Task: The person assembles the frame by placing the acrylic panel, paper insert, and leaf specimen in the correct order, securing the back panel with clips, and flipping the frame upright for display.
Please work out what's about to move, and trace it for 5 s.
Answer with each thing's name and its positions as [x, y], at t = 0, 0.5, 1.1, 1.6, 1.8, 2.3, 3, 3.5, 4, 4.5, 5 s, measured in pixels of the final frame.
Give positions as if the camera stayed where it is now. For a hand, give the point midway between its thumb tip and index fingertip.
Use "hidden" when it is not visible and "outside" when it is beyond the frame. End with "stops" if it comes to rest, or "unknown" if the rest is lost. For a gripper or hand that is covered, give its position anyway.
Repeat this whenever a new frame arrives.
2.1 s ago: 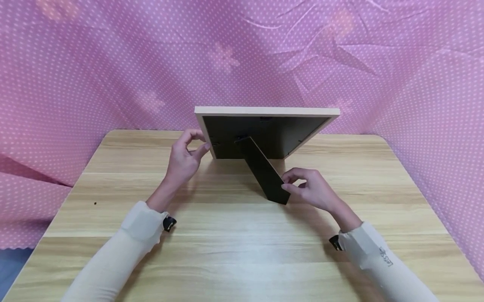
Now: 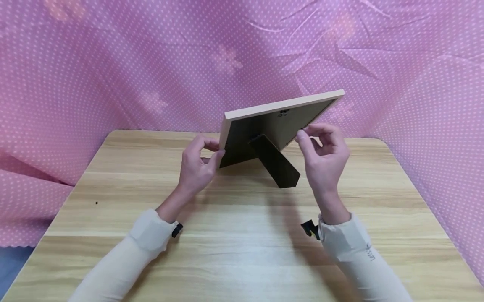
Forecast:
wooden picture frame with leaves: [268, 133] [270, 127] [273, 125] [278, 123] [281, 123] [287, 125] [288, 131] [287, 129] [282, 128] [277, 126] [271, 127]
left hand: [218, 149] [226, 153] [232, 157] [243, 159] [244, 148] [282, 80] [312, 64] [302, 60] [280, 57] [266, 58] [248, 62]
right hand: [299, 130] [260, 128] [253, 127] [270, 125] [277, 125] [285, 127] [292, 131] [311, 130] [318, 124] [324, 118] [328, 113]

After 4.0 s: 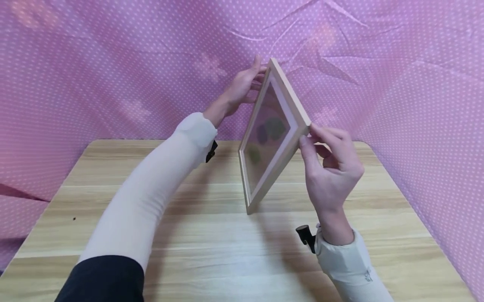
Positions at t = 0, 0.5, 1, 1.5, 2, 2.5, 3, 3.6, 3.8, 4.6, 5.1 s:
wooden picture frame with leaves: [268, 137] [263, 135] [258, 135] [255, 137] [252, 137] [249, 139] [242, 139] stops
left hand: [263, 65] [250, 66] [232, 70] [218, 73] [207, 79] [198, 86] [190, 90] [184, 93] [184, 93] [189, 93] [187, 95]
right hand: [303, 133] [309, 127] [312, 121] [314, 115] [313, 106] [308, 101] [300, 95] [294, 91] [292, 90] stops

